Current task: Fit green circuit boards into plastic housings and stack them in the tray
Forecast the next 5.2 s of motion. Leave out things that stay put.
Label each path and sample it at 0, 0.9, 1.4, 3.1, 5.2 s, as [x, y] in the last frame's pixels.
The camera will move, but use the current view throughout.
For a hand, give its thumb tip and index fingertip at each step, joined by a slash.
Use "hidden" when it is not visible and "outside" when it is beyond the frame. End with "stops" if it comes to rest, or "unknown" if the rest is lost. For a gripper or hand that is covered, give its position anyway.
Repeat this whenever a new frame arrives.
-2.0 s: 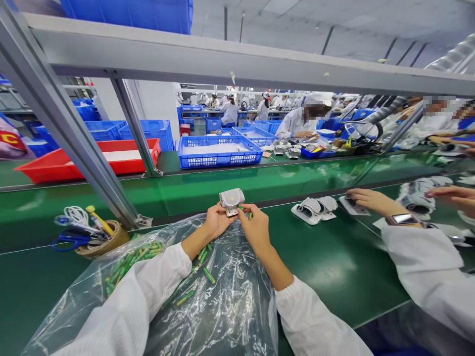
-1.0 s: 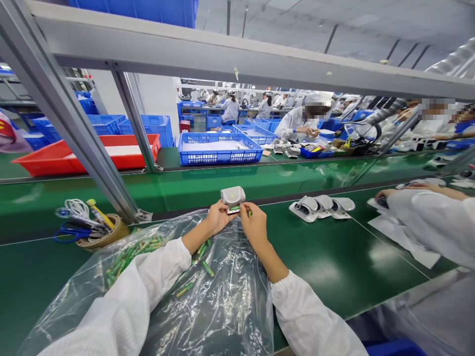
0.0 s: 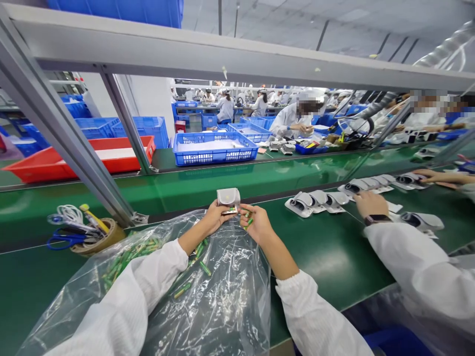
green battery: [249, 222] [240, 211] hidden hidden hidden
left hand: [231, 209]/[227, 200] [230, 211]/[230, 200] [232, 209]/[231, 201] [248, 217]/[247, 210] [249, 221]/[248, 211]
right hand: [246, 207]/[242, 206] [236, 209]/[235, 211] [234, 211]/[230, 210] unknown

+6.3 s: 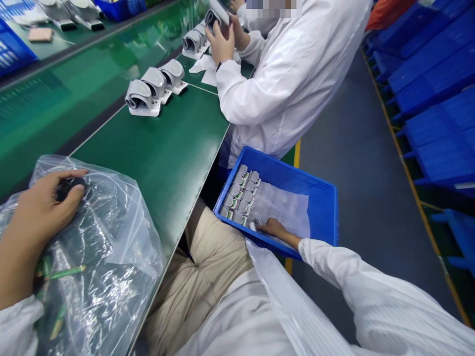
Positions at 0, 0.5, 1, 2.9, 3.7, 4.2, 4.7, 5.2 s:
white and grey plastic housing: [142, 98] [142, 98] [142, 98] [21, 86] [11, 166] [9, 169] [21, 167] [27, 168]
green battery: hidden hidden hidden hidden [32, 167] [34, 179] [44, 180] [49, 177]
clear plastic bag of batteries: [78, 259] [78, 259] outside [82, 221] outside stops
left hand: [83, 188]/[85, 174] [84, 187]/[86, 172] [31, 187]/[40, 180] [51, 98]/[18, 100] [35, 176]/outside outside outside outside/[8, 159]
right hand: [259, 227]/[266, 227] [251, 228]/[260, 233] [222, 202]/[229, 199] [26, 141]/[42, 160] [22, 163]/[53, 158] [31, 171]/[51, 170] [59, 172]/[58, 172] outside/[19, 129]

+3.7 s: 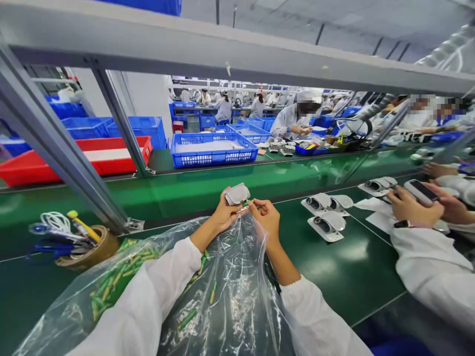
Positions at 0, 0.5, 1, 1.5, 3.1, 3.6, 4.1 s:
white and grey plastic housing: [237, 196] [239, 198] [239, 198] [240, 199] [242, 198] [245, 200] [270, 186]
left hand: [243, 207]/[230, 187] [235, 195]/[232, 188] [235, 194]/[233, 191] [234, 193]/[236, 191] [239, 194]/[238, 191] [244, 198]/[236, 193] [272, 213]/[254, 185]
right hand: [250, 202]/[253, 203] [247, 206]/[248, 208] [249, 210]/[245, 208] [257, 201]/[265, 191] [243, 211]/[243, 213] [241, 209]/[254, 206] [273, 193]/[271, 185]

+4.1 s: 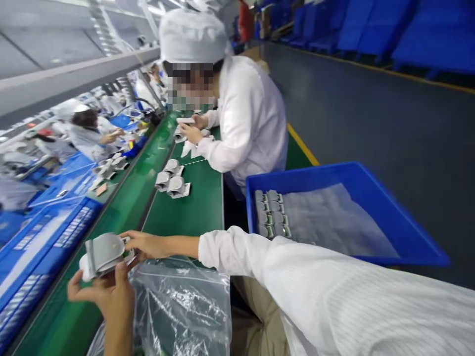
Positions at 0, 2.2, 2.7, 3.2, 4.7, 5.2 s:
white and grey plastic housing: [178, 187] [178, 187] [177, 196] [93, 256] [115, 281] [115, 281]
clear plastic bag of batteries: [178, 311] hidden hidden [161, 315] outside outside
left hand: [140, 258]/[96, 269] [130, 260]/[128, 259] [185, 199]/[173, 200] [110, 252]/[92, 258] [115, 290]/[101, 287] [119, 288]/[106, 285]

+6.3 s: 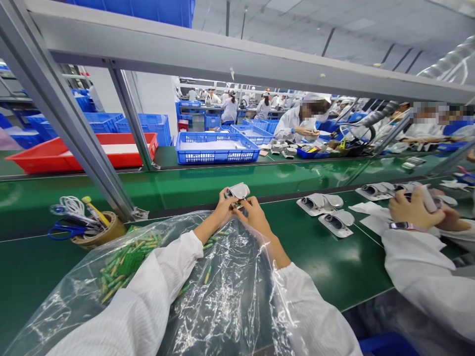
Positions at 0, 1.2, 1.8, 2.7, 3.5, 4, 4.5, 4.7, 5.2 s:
green battery: hidden hidden hidden [245, 203] [246, 202] [253, 203] [260, 204] stops
right hand: [238, 208]/[236, 203] [246, 202]/[246, 204] [249, 207]/[243, 199] [243, 204]/[242, 201] [238, 208]/[236, 208] [238, 208]/[238, 207] [242, 202]/[245, 203] [258, 198]/[255, 202] [253, 227]/[253, 223]

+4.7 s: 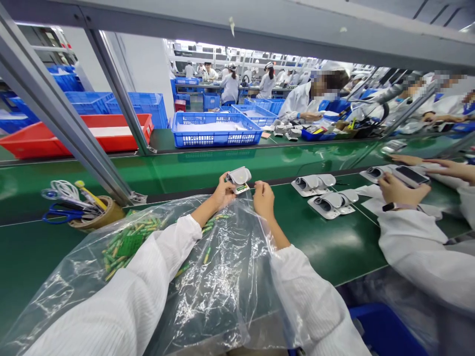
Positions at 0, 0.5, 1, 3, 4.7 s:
white and grey plastic housing: [239, 179] [241, 179] [241, 181] [251, 181] outside
clear plastic bag of batteries: [191, 267] [191, 267] [191, 267] [191, 267] [206, 261]
left hand: [235, 187]/[230, 170] [236, 187]/[232, 171] [236, 189]/[232, 172] [247, 195]/[238, 174] [258, 191]/[252, 188]
right hand: [258, 182]/[254, 185] [251, 211]/[252, 207] [263, 183]/[262, 179] [240, 191]/[256, 176] outside

